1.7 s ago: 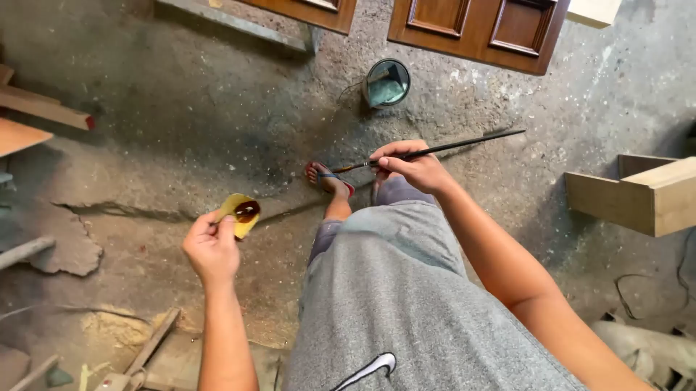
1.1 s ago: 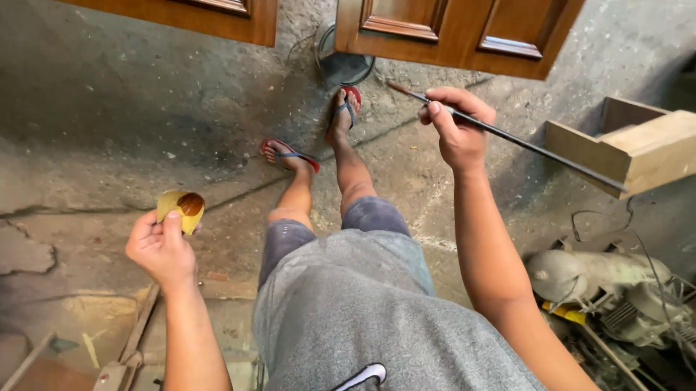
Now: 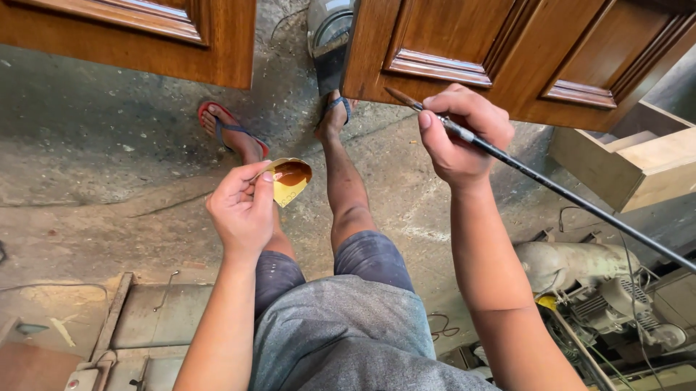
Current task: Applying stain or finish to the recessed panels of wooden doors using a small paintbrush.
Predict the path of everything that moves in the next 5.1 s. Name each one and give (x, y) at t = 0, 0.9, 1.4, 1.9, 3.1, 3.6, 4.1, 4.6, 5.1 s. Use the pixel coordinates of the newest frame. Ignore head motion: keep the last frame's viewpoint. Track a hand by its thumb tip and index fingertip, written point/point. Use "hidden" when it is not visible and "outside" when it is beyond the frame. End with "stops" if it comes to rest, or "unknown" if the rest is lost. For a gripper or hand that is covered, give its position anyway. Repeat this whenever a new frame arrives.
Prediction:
long thin black paintbrush: (522, 168) (510, 167) stops
right hand: (413, 109)/(425, 107) (408, 100)/(417, 101) (407, 101)/(416, 102) (405, 101)/(414, 105) (406, 102)/(414, 104) (405, 103)/(413, 107) stops

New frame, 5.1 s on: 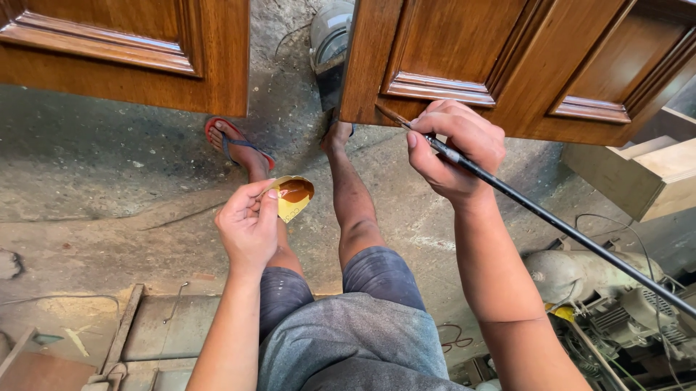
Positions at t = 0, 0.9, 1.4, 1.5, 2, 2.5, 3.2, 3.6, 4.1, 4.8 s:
long thin black paintbrush: (513, 194) outside hidden hidden hidden hidden hidden hidden hidden hidden
small yellow cup of stain: (291, 197) (124, 343) outside outside outside hidden hidden hidden hidden hidden
left hand: (269, 189)/(273, 179) (93, 346)/(96, 338) outside outside outside unknown
right hand: (403, 125)/(411, 130) (278, 325)/(291, 324) outside unknown

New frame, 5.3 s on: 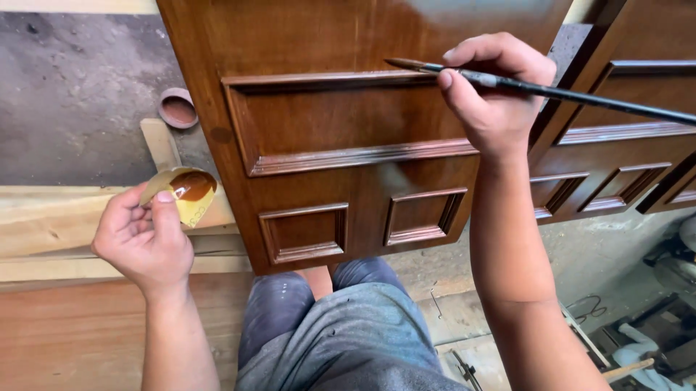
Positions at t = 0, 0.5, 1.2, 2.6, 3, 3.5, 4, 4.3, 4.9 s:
long thin black paintbrush: (560, 95) outside outside outside outside outside outside outside outside
small yellow cup of stain: (185, 193) (171, 181) (171, 176) stops
left hand: (160, 192)/(151, 189) (152, 183)/(140, 179) (152, 179)/(142, 176) stops
right hand: (443, 64)/(454, 61) outside outside outside outside outside outside outside outside

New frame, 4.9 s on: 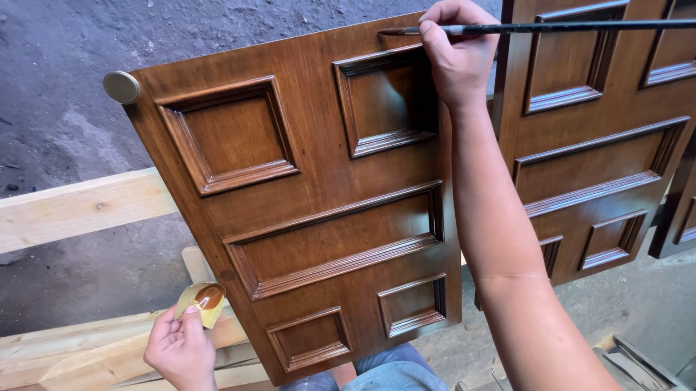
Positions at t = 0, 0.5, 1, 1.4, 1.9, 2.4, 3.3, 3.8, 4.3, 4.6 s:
long thin black paintbrush: (542, 27) (585, 78) (369, 248) (369, 243) (325, 288) (266, 290) (376, 258) (454, 163) (438, 112) (427, 76)
small yellow cup of stain: (202, 302) (202, 307) (215, 305) (208, 313) (203, 310) (148, 334) (173, 331) (191, 319) (180, 312) (181, 310)
left hand: (191, 309)/(182, 308) (188, 312)/(179, 312) (197, 312)/(192, 304) (191, 318)/(187, 309) (181, 314)/(183, 303) (126, 341)/(129, 329) (154, 337)/(151, 327) (177, 322)/(168, 322) (169, 318)/(161, 318) (169, 316)/(161, 317)
right hand: (426, 21)/(426, 26) (465, 51)/(465, 53) (277, 283)/(277, 278) (285, 278)/(291, 273) (243, 315)/(244, 313) (201, 315)/(209, 308) (302, 259)/(300, 255) (356, 154)/(366, 158) unknown

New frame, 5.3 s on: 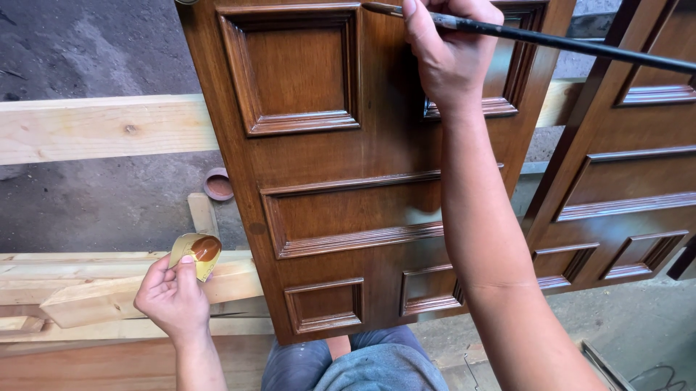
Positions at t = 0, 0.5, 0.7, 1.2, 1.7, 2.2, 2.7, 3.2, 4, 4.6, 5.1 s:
long thin black paintbrush: (535, 38) (534, 42) (537, 45) (536, 45) (536, 44) (537, 44) (538, 43) (554, 108) (515, 127) (504, 187) (514, 211)
right hand: outside/(418, 34) outside/(409, 23) (406, 4)/(410, 23) (407, 5)/(410, 27) (406, 7)/(411, 29) (406, 9)/(412, 32) (407, 9)/(414, 32) (429, 74)/(434, 85) (408, 86)/(412, 98) (415, 153)/(420, 160) (421, 180)/(428, 180)

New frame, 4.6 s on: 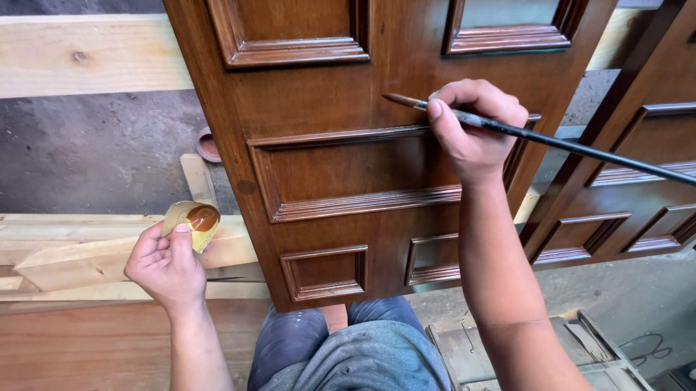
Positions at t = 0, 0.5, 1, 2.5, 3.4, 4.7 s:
long thin black paintbrush: (541, 138) (549, 169) (532, 144) (548, 159) outside (591, 326)
small yellow cup of stain: (194, 224) (186, 228) (181, 232) (180, 234) (86, 321) outside
left hand: (180, 226)/(174, 227) (172, 230)/(170, 226) (168, 234)/(164, 229) (166, 237)/(160, 231) (43, 343)/(50, 318) outside
right hand: (431, 96)/(436, 105) (437, 131)/(444, 131) (422, 92)/(427, 100) (424, 118)/(428, 128) outside (486, 309)/(471, 292)

